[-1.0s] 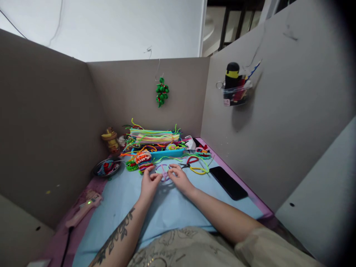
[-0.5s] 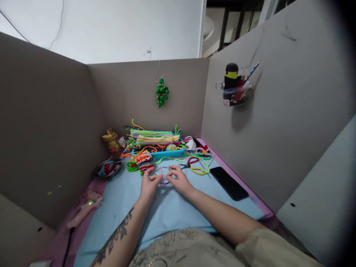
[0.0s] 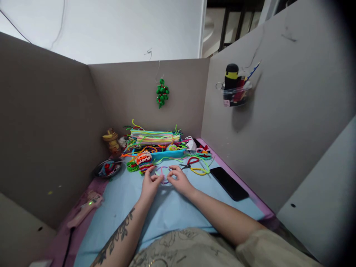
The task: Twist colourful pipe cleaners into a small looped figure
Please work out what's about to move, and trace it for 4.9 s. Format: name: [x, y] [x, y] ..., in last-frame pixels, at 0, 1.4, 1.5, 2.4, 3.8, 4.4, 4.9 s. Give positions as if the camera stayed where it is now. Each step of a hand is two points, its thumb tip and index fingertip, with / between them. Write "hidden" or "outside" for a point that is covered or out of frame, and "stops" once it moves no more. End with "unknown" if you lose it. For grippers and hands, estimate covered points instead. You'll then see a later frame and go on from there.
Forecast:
left hand: [164, 175]/[156, 167] [163, 175]/[155, 166] [163, 175]/[155, 166] [166, 180]/[162, 172] [164, 174]/[162, 171] [161, 174]/[158, 171] [159, 174]/[155, 170]
right hand: [168, 177]/[168, 178] [168, 179]/[167, 179] [168, 179]/[167, 179] [136, 142]/[134, 143] [35, 170]/[18, 172] [174, 166]/[166, 161] [160, 193]/[153, 193]

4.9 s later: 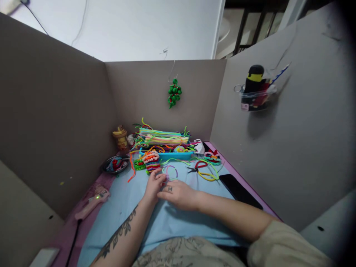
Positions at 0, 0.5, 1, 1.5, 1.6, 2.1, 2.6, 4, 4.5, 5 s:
pale lilac pipe cleaner: hidden [186, 165] [184, 138] hidden hidden hidden hidden hidden hidden hidden
right hand: [167, 195]/[160, 194] [185, 172]/[183, 173] [166, 143]/[163, 142] [164, 148]/[161, 146] [165, 148]/[164, 147] [164, 148]/[164, 148] [163, 143]/[160, 137] [164, 151]/[161, 150] [164, 145]/[160, 143] [167, 143]/[165, 141]

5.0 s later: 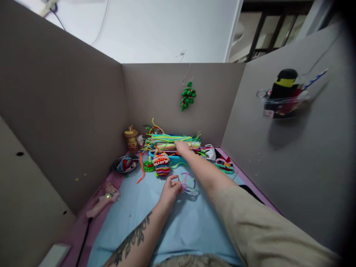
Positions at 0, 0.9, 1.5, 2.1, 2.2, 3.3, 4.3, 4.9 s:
teal pipe cleaner: hidden hidden hidden hidden hidden [74, 139] [219, 192] [219, 192]
right hand: [178, 145]/[175, 143] [171, 144]/[169, 143] [167, 143]/[163, 143] [165, 140]/[163, 139] [165, 140]/[163, 140] [88, 133]/[80, 135] [189, 188]/[187, 185] [192, 180]/[191, 183]

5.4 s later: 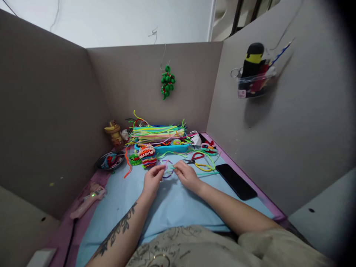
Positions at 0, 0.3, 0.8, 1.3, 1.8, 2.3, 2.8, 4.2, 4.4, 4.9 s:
pink and purple looped pipe cleaner figure: [167, 169] [168, 169] [169, 169] [169, 169] [162, 165] [162, 164] [162, 164] [157, 159] [151, 158] [164, 163]
teal pipe cleaner: [199, 177] [204, 180] [204, 179] [203, 177] [202, 155] [203, 155] [203, 154] [185, 183] [178, 196] [182, 207]
left hand: [165, 170]/[165, 166] [166, 169]/[165, 165] [167, 170]/[166, 165] [165, 169]/[165, 165] [165, 171]/[167, 166] [166, 174]/[169, 168] [166, 174]/[170, 167] [161, 169]/[161, 159] [159, 166]/[156, 158] [166, 169]/[166, 163]
right hand: [175, 170]/[172, 170] [175, 171]/[171, 169] [175, 171]/[172, 172] [176, 171]/[173, 173] [174, 174]/[173, 177] [174, 174]/[173, 177] [174, 174]/[173, 176] [175, 165]/[173, 169] [178, 168]/[175, 167] [169, 168]/[167, 168]

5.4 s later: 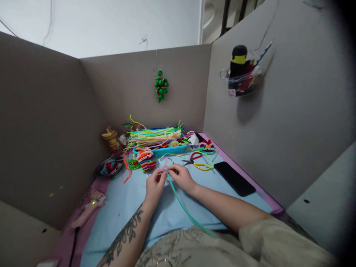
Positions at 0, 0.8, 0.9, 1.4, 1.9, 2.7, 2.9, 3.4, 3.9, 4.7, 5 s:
teal pipe cleaner: [185, 210] [187, 207] [198, 188] [186, 148] [185, 148] [185, 148] [197, 154] [195, 153] [189, 148] [188, 149] [178, 151]
left hand: [166, 174]/[166, 173] [163, 170]/[157, 172] [163, 170]/[156, 172] [165, 171]/[159, 172] [165, 171]/[160, 172] [166, 172]/[160, 171] [165, 171]/[159, 172] [165, 172]/[159, 172] [165, 171]/[159, 171] [169, 174]/[163, 171] [168, 174]/[163, 172]
right hand: [170, 171]/[167, 171] [167, 179]/[164, 176] [168, 175]/[167, 174] [171, 166]/[171, 166] [171, 165]/[172, 168] [171, 166]/[173, 169] [171, 169]/[171, 168] [174, 166]/[173, 167] [173, 166]/[173, 168] [171, 168]/[171, 168] [171, 168]/[172, 171]

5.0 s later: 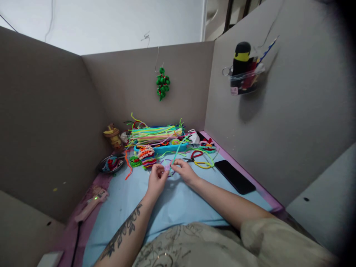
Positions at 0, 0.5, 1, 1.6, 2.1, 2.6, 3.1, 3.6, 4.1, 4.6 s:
teal pipe cleaner: [179, 149] [180, 148] [181, 147] [185, 147] [185, 147] [182, 146] [184, 145] [185, 145] [186, 144] [191, 140]

